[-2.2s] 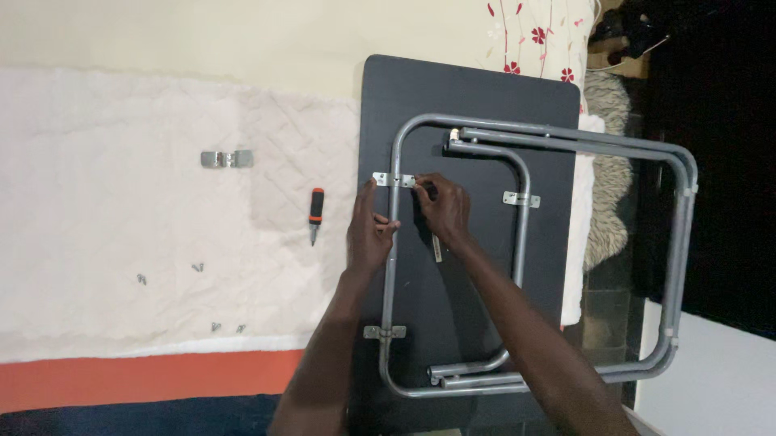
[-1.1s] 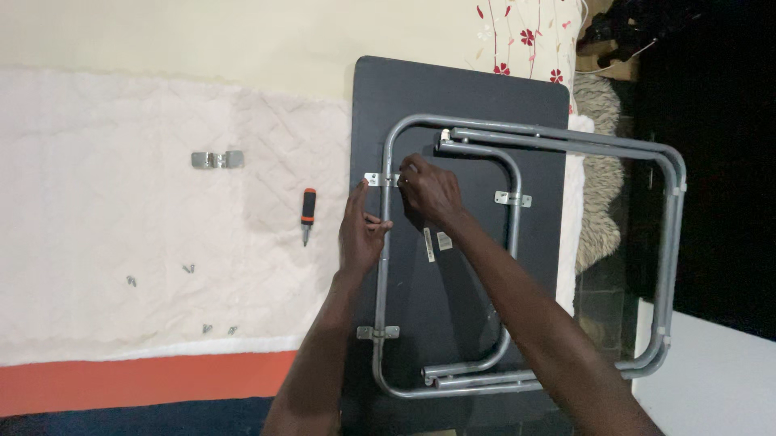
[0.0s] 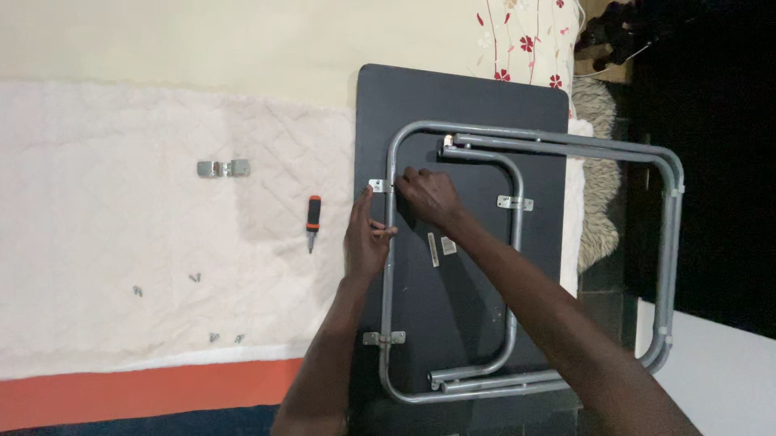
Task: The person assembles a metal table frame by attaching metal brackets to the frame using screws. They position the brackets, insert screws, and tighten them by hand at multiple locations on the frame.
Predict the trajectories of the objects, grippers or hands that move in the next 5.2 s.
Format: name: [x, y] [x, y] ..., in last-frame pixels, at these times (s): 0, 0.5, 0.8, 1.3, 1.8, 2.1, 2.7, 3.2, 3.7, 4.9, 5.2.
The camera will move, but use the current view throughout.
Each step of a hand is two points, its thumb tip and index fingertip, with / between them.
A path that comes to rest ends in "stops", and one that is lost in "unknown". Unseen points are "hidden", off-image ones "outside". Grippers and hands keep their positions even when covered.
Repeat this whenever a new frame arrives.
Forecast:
silver metal bracket: [223, 168] [223, 168] [223, 168] [223, 168] [223, 168] [223, 168] [223, 168] [223, 168] [219, 187] [510, 329] [519, 334]
left hand: [400, 230]/[369, 187] [398, 229]/[368, 186] [399, 229]/[369, 187] [398, 228]/[367, 186] [397, 229]/[369, 187] [399, 229]/[370, 187] [392, 229]/[368, 188] [201, 198]/[202, 157] [212, 192]/[209, 189] [491, 347]/[488, 325] [505, 363]/[495, 325]
right hand: [407, 190]/[404, 181] [408, 190]/[407, 181] [405, 196]/[408, 187] [405, 187]/[411, 182] [401, 191]/[409, 190] [404, 199]/[409, 190] [408, 192]/[419, 203] [370, 320]/[375, 329] [421, 362]/[425, 378] [523, 322]/[524, 315] [516, 341]/[522, 329]

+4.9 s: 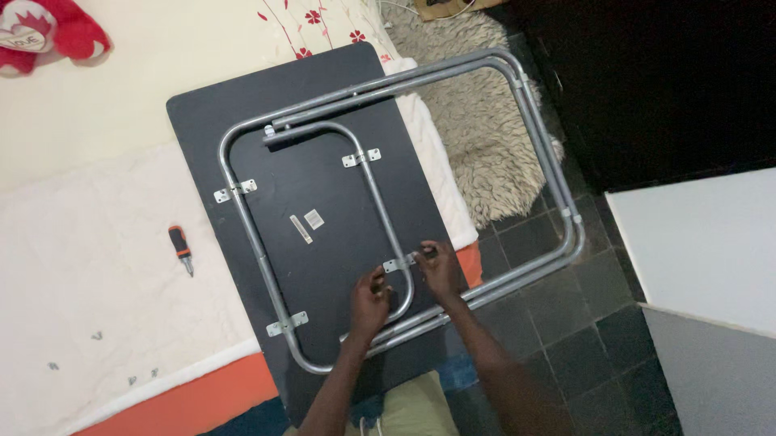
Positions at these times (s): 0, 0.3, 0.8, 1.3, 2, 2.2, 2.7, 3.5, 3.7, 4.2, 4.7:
right hand: [416, 253]/[422, 247] [404, 271]/[411, 259] [402, 267]/[409, 260] [403, 266]/[408, 259] [404, 265]/[408, 260] [404, 264]/[409, 259] [405, 263]/[411, 258] stops

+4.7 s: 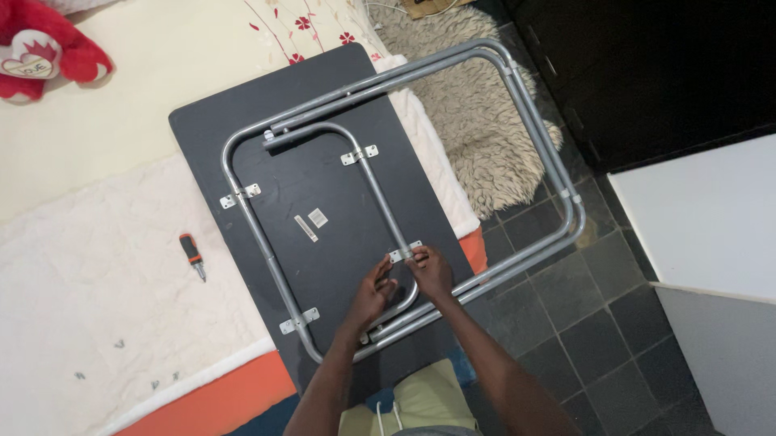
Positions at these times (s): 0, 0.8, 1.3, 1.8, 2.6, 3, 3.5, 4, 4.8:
small metal screw: [154, 385] [154, 385] hidden hidden hidden hidden [406, 282] [423, 257] [416, 253]
left hand: [396, 280]/[388, 255] [319, 317]/[319, 302] [218, 375]/[214, 365] [148, 381]/[136, 379] [121, 386]/[114, 387] [289, 332]/[289, 327] [403, 283]/[401, 279] [410, 299]/[406, 299] [406, 294]/[383, 264]
right hand: [406, 261]/[416, 253] [375, 307]/[379, 298] [264, 361]/[269, 354] [223, 388]/[233, 385] [254, 392]/[261, 385] [330, 341]/[326, 328] [412, 288]/[409, 278] [426, 258]/[427, 255] [418, 254]/[420, 251]

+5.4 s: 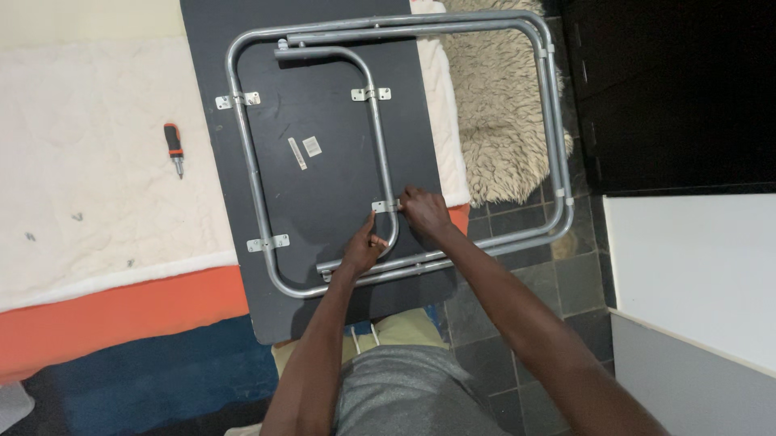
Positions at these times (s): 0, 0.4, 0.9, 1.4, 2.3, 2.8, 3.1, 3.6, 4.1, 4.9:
small metal screw: hidden hidden hidden hidden hidden hidden hidden hidden [376, 238] [383, 203]
left hand: [382, 246]/[371, 213] [383, 245]/[371, 211] [385, 246]/[372, 210] [386, 245]/[372, 212] [383, 247]/[371, 213] [383, 248]/[372, 215] [383, 249]/[373, 215] [385, 238]/[371, 219] [378, 237]/[371, 227] [379, 230]/[374, 223]
right hand: [406, 210]/[408, 204] [412, 210]/[408, 205] [407, 210]/[405, 203] [407, 210]/[407, 204] [411, 209]/[407, 204] [407, 210]/[403, 202] [409, 211]/[408, 205] [391, 224]/[389, 218] [381, 239]/[378, 236] [388, 202]/[388, 200]

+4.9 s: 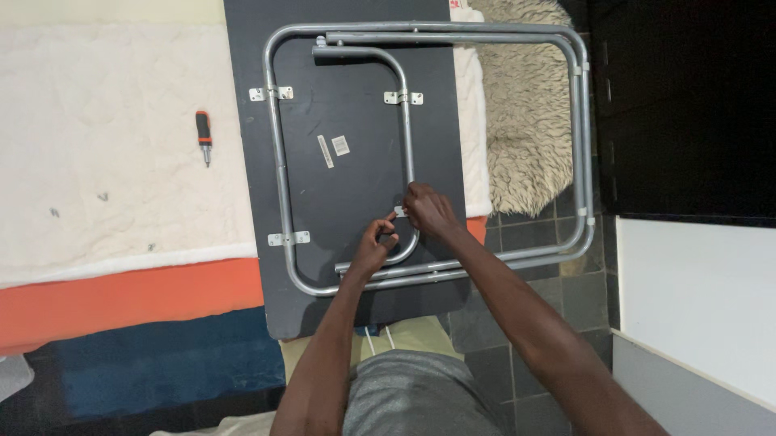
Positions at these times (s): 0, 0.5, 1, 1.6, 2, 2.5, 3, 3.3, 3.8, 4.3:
left hand: [399, 237]/[393, 230] [398, 235]/[393, 230] [398, 235]/[392, 230] [399, 235]/[393, 228] [398, 236]/[393, 229] [400, 237]/[395, 231] [398, 237]/[392, 230] [400, 236]/[394, 228] [403, 236]/[397, 229] [359, 237]/[358, 226]

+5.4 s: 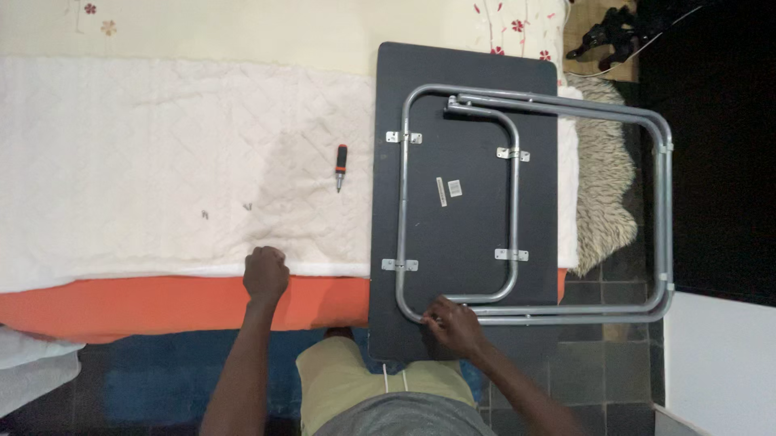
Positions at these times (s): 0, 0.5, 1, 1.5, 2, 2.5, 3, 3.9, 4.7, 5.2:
small metal screw: hidden [417, 267] [436, 199] [431, 135] [421, 135] [420, 137] hidden hidden hidden hidden
left hand: [282, 259]/[282, 257] [404, 267]/[405, 264] [425, 204]/[423, 206] [403, 215]/[404, 203] [403, 202]/[405, 196] [403, 201]/[403, 183] [403, 201]/[402, 181] [402, 202]/[405, 203] [401, 203]/[404, 197] [409, 198]/[410, 191]
right hand: [429, 321]/[430, 318] [431, 285]/[428, 274] [437, 205]/[433, 202] [433, 142]/[433, 141] [424, 140]/[425, 138] [426, 141]/[423, 141] [426, 143]/[429, 142] [423, 141]/[425, 140] [424, 143]/[430, 141] [422, 143]/[433, 147]

